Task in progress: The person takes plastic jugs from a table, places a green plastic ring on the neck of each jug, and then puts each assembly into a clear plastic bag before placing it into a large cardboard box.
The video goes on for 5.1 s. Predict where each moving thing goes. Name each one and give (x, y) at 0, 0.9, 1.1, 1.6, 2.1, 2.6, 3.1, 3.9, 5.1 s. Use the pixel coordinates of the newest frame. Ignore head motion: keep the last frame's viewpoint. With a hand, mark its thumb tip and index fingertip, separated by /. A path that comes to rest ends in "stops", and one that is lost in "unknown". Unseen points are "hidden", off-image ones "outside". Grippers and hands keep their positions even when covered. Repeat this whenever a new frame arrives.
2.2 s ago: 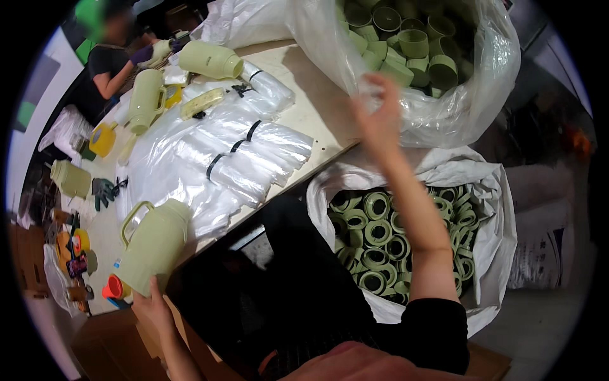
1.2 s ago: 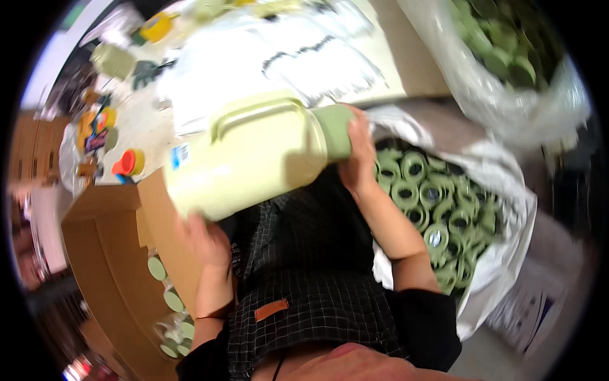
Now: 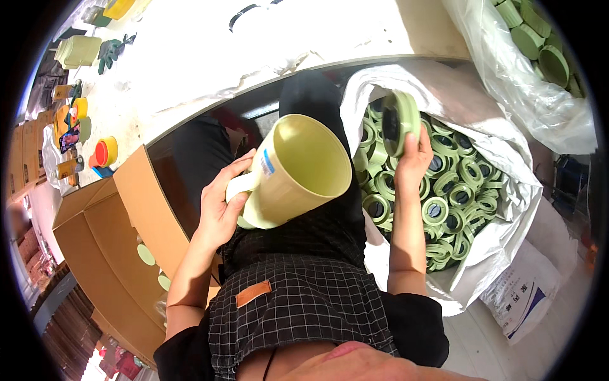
pale green plastic jug: (290, 173) (259, 204) (267, 196) (262, 178) (265, 172) (280, 176) (280, 176) (112, 240) (127, 218)
green cup-shaped cap: (245, 221) hidden hidden (227, 211) (232, 202) (239, 204) (239, 204) (121, 278) (120, 204)
green plastic ring: (400, 124) (306, 182) (305, 171) (312, 141) (323, 145) (330, 155) (330, 155) (104, 217) hidden
clear plastic bag: hidden hidden hidden hidden (212, 65) (286, 73) (316, 116) (108, 235) (95, 197)
left hand: (249, 190)/(250, 161) (254, 206)/(236, 162) (270, 214)/(250, 175) (220, 300)/(235, 286) (208, 42)/(210, 46) (269, 66)/(281, 76) (275, 129)/(271, 111) (107, 255)/(111, 244) (144, 102)/(151, 89)
right hand: (402, 137)/(402, 123) (310, 200)/(312, 151) (306, 180)/(311, 136) (312, 140)/(304, 97) (305, 108)/(301, 102) (309, 76)/(308, 69) (372, 138)/(368, 136) (226, 262)/(197, 247) (172, 34)/(162, 13)

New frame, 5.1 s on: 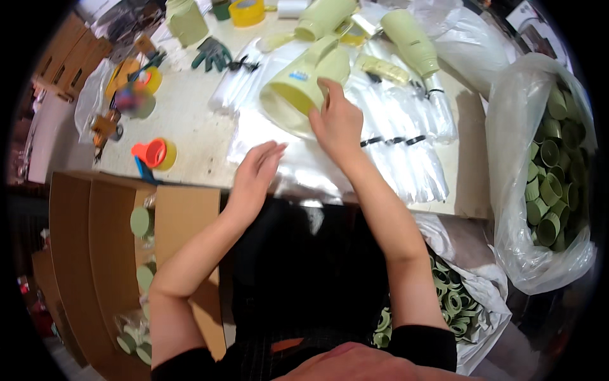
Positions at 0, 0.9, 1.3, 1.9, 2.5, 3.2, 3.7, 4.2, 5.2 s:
pale green plastic jug: (306, 86) (288, 178) (324, 234) (393, 279) (384, 280) (350, 277) (361, 305) (344, 313) (350, 290)
green cup-shaped cap: hidden hidden hidden (379, 274) (332, 291) (281, 304) hidden hidden (293, 299)
green plastic ring: hidden hidden hidden hidden (361, 319) (393, 286) (427, 284) (389, 302) (395, 279)
left hand: (264, 158)/(269, 146) (220, 202)/(219, 179) (258, 231)/(264, 216) (260, 222)/(264, 194) (354, 291)/(351, 239) (303, 277)/(302, 257) (323, 295)/(334, 280) (325, 313)/(330, 288) (324, 146)/(319, 143)
right hand: (313, 108)/(318, 82) (379, 282)/(387, 283) (358, 265)/(366, 281) (397, 304)/(417, 265) (366, 312)/(372, 307) (380, 294)/(397, 280) (422, 311)/(429, 276) (387, 320)/(393, 287) (397, 271)/(392, 240)

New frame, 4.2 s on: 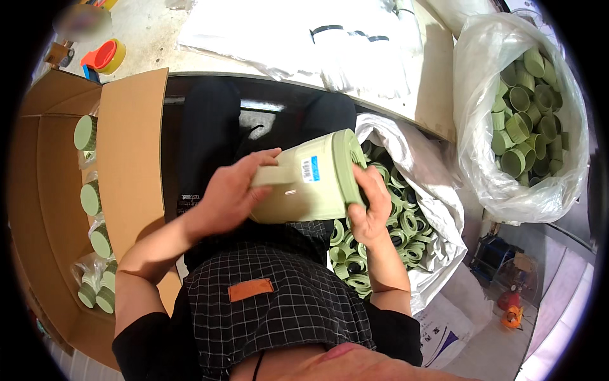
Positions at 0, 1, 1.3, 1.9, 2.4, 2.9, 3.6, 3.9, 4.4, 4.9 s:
pale green plastic jug: (297, 183) (297, 167) (308, 161) (291, 169) (320, 152) (204, 93) (161, 105) (73, 192) (97, 268) hidden
green cup-shaped cap: hidden (236, 182) (247, 175) (234, 197) (216, 179) (201, 163) (211, 206) (80, 236) (83, 274) (83, 274)
green plastic ring: (350, 173) (353, 155) (365, 153) (351, 147) (351, 138) (196, 41) (114, 55) hidden hidden hidden
clear plastic bag: hidden (259, 52) (260, 53) (333, 77) (347, 112) (206, 78) (156, 91) (84, 196) (85, 263) hidden
left hand: (274, 196)/(279, 166) (274, 32)/(270, 31) (275, 29)/(271, 33) (355, 95)/(353, 103) (331, 171)/(336, 144) (185, 184)/(179, 152) (164, 185)/(145, 169) (85, 254)/(74, 245) (110, 274)/(116, 271) (105, 188)/(94, 179)
right hand: (349, 198)/(352, 161) (355, 145)/(346, 119) (364, 122)/(351, 110) (355, 110)/(359, 109) (351, 166)/(364, 158) (220, 167)/(222, 141) (216, 189)/(214, 133) (132, 271)/(94, 203) (245, 170)/(242, 153) (320, 36)/(325, 24)

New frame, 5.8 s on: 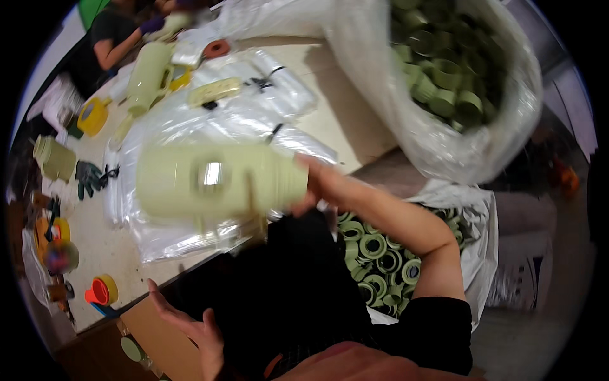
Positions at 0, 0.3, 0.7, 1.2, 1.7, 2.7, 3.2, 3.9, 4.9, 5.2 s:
pale green plastic jug: (219, 179) (279, 299) (255, 283) (262, 289) (270, 296) (298, 296) (304, 299) (296, 326) (314, 320) (305, 317)
green cup-shaped cap: (468, 107) (468, 107) (461, 109) (336, 281) (328, 263) (286, 344) (279, 348) hidden hidden (269, 343)
green plastic ring: hidden hidden hidden hidden hidden (363, 297) (375, 246) (328, 300) (349, 301) (350, 293)
left hand: (200, 301)/(160, 288) (245, 328)/(239, 311) (217, 327)/(214, 311) unknown
right hand: (297, 153)/(279, 174) (420, 130)/(432, 114) (460, 109)/(477, 111) (357, 265)/(343, 255) (352, 252)/(328, 245) (366, 293)/(375, 293) (373, 252)/(382, 237) (343, 334)/(324, 300) (304, 260)/(296, 271) (313, 261)/(301, 270)

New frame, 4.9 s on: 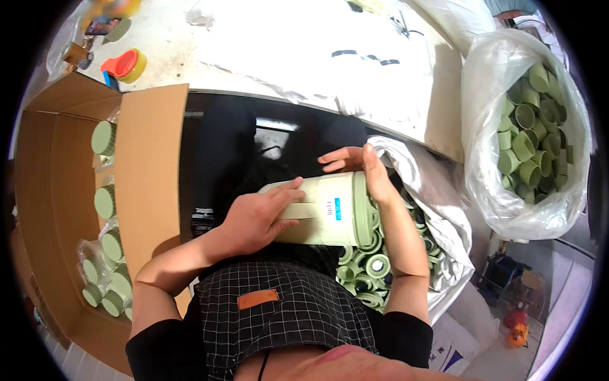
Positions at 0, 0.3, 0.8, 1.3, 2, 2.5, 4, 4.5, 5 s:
pale green plastic jug: (312, 210) (306, 202) (309, 184) (309, 184) (309, 184) (245, 142) hidden (98, 254) (98, 254)
green cup-shaped cap: hidden (242, 211) (91, 248) stops
green plastic ring: (363, 210) (367, 203) (362, 173) (362, 173) (362, 173) (241, 86) hidden hidden hidden
clear plastic bag: hidden hidden (305, 78) (333, 121) (365, 149) (241, 119) hidden (93, 247) (93, 247)
pale green plastic jug: hidden hidden hidden hidden hidden hidden (276, 131) (290, 206) (298, 182)
left hand: (289, 223)/(300, 194) (277, 99)/(277, 98) (314, 59)/(318, 68) (330, 111)/(330, 100) (329, 148)/(332, 124) (213, 201)/(213, 189) (218, 147)/(194, 120) (257, 187)/(255, 176) (244, 158)/(250, 155)
right hand: (361, 139)/(332, 154) (364, 148)/(336, 156) (338, 121)/(337, 119) (350, 116)/(355, 122) (384, 185)/(375, 183) (254, 218)/(249, 184) (338, 135)/(322, 129) unknown

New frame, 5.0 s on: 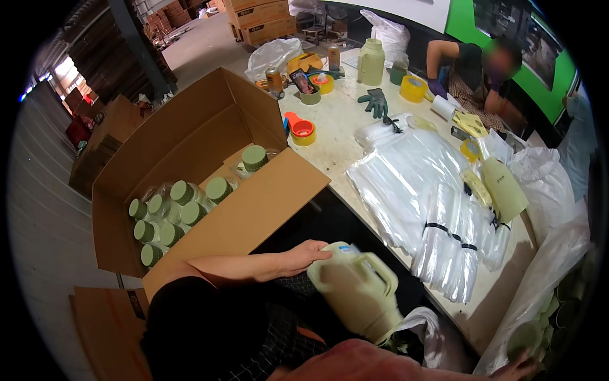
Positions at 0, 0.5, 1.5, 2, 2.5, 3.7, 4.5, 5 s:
pale green plastic jug: (354, 293) (333, 288) (378, 277) (362, 275) (365, 310) (347, 317) (348, 302) (352, 303)
green cup-shaped cap: (525, 340) (368, 322) (321, 300) (316, 309) (323, 298) hidden hidden (313, 279)
green plastic ring: hidden hidden hidden outside (412, 337) (378, 338) (390, 314) (394, 326)
left hand: (333, 254)/(338, 256) (319, 249)/(323, 256) (350, 248)/(356, 240) (347, 255)/(357, 243) (351, 284)/(358, 279) (321, 310)/(342, 298) (334, 291)/(352, 274) (398, 224)/(394, 224)
right hand: (529, 345)/(538, 356) (383, 337)/(413, 304) (323, 325)/(342, 320) (319, 376)/(325, 378) (394, 347)/(412, 339) (414, 289)/(383, 289) (371, 332)/(391, 315) (406, 303)/(402, 284)

